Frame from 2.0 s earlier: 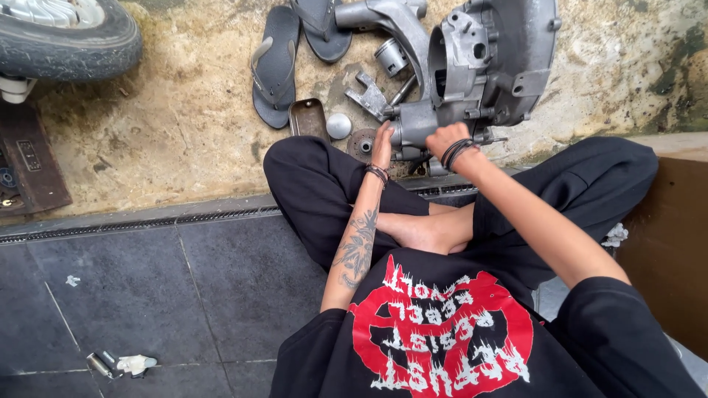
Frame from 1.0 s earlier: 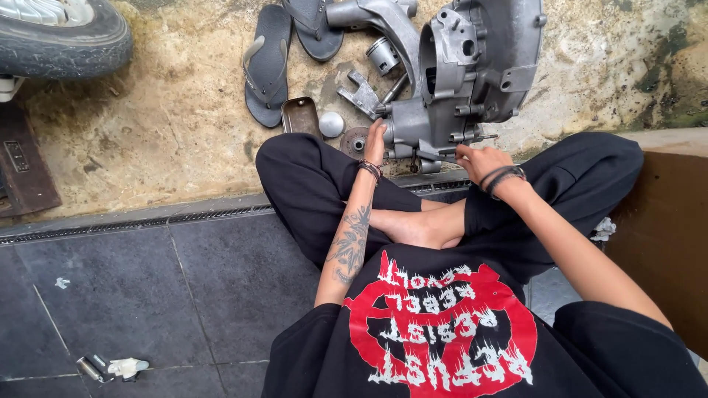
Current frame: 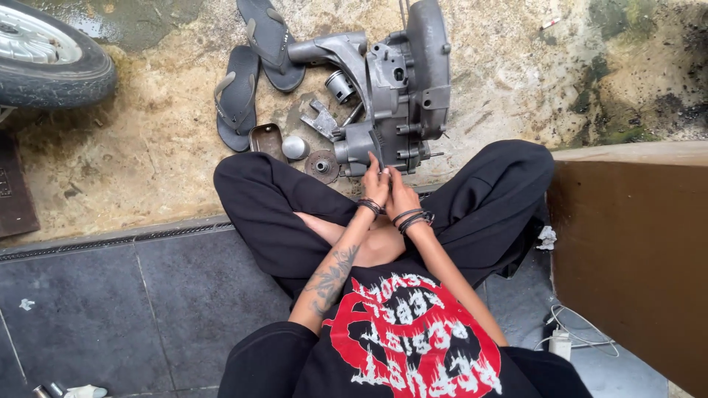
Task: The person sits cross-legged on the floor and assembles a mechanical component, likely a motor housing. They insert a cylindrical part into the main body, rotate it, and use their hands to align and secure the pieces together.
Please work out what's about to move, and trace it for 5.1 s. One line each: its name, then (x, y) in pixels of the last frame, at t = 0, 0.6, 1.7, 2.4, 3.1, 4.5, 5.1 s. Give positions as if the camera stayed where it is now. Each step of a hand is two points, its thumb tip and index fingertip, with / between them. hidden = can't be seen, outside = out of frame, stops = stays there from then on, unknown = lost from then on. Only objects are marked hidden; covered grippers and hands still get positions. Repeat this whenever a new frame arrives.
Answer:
small dark cleaning brush: (376, 149) (367, 136) (370, 135) (370, 77) (377, 65) (400, 105) (397, 108)
left hand: (385, 168)/(370, 150) (366, 148)/(363, 134) (361, 150)/(365, 138) (364, 119)/(365, 91) (368, 107)/(374, 77) (392, 131)/(394, 131) (380, 139)/(390, 114)
right hand: (388, 190)/(389, 167) (392, 177)/(390, 165) (426, 137)/(449, 119) stops

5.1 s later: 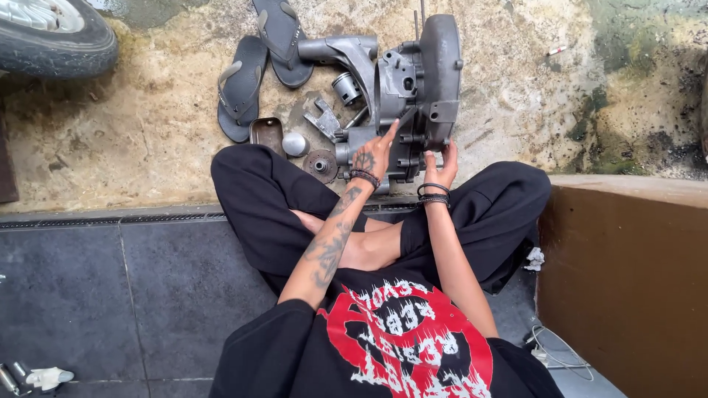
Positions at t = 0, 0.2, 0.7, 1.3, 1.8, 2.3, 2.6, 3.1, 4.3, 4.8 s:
small dark cleaning brush: (405, 117) (396, 142) (396, 112) (385, 147) (397, 144) (396, 147) (397, 163) (393, 152) (383, 173) (354, 117)
left hand: (385, 146)/(397, 122) (375, 166)/(388, 147) (373, 137)/(386, 121) (361, 161)/(373, 155) (375, 158)/(385, 143) (377, 160)/(388, 146) (378, 174)/(385, 166) (374, 165)/(382, 155) (368, 174)/(367, 170) (354, 138)/(358, 135)
right hand: (428, 153)/(448, 135) (428, 153)/(448, 136) (429, 152)/(449, 135) (429, 153)/(451, 137) (430, 153)/(447, 137) (430, 153)/(448, 136) (431, 154)/(448, 137) (431, 152)/(448, 135) (433, 152)/(451, 135) (431, 156)/(439, 153)

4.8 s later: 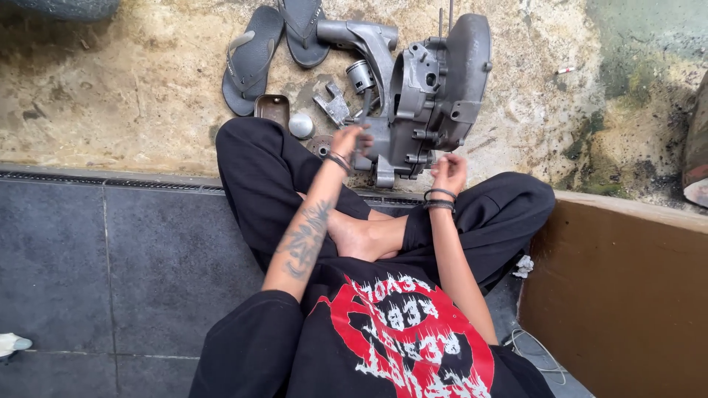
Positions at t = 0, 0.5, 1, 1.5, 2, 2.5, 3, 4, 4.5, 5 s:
small dark cleaning brush: (366, 108) (389, 165) (397, 176) (392, 174) (384, 158) (426, 107) (421, 102) (415, 109) (424, 86) (425, 90)
left hand: (363, 129)/(367, 127) (370, 158)/(375, 154) (363, 153)/(370, 147) (363, 152)/(371, 146) (364, 153)/(373, 147) (366, 157)/(374, 152) (377, 171)/(369, 143) (384, 186)/(373, 147) stops
right hand: (438, 157)/(446, 155) (409, 183)/(400, 173) (412, 187)/(408, 184) (409, 188)/(403, 183) (401, 174)/(396, 165) (423, 135)/(414, 145) (418, 125)/(415, 146) (410, 134)/(406, 154) (421, 112)/(417, 133) (433, 126)/(433, 99)

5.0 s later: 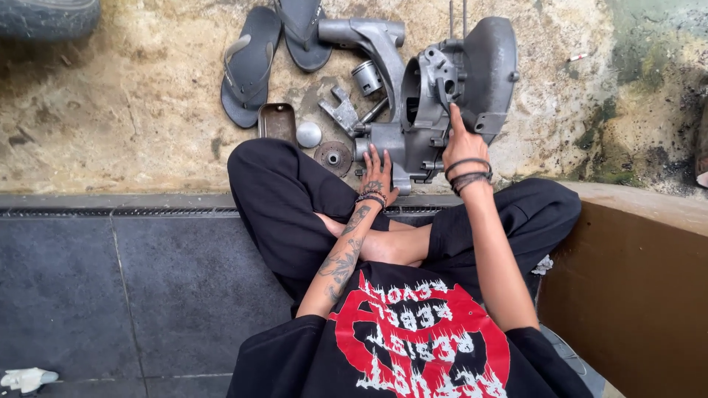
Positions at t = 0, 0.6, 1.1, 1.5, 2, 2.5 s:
small dark cleaning brush: (444, 94) (453, 97) (453, 55) (454, 78) (455, 84) (433, 107)
left hand: (398, 187)/(386, 149) (399, 190)/(386, 150) (402, 189)/(389, 149) (411, 196)/(388, 151) (406, 190)/(387, 151) (434, 125)/(439, 135)
right hand: (454, 132)/(452, 103) (462, 137)/(462, 108) (460, 100)/(463, 72) (451, 121)/(461, 94) (453, 119)/(460, 97) (435, 171)/(442, 129)

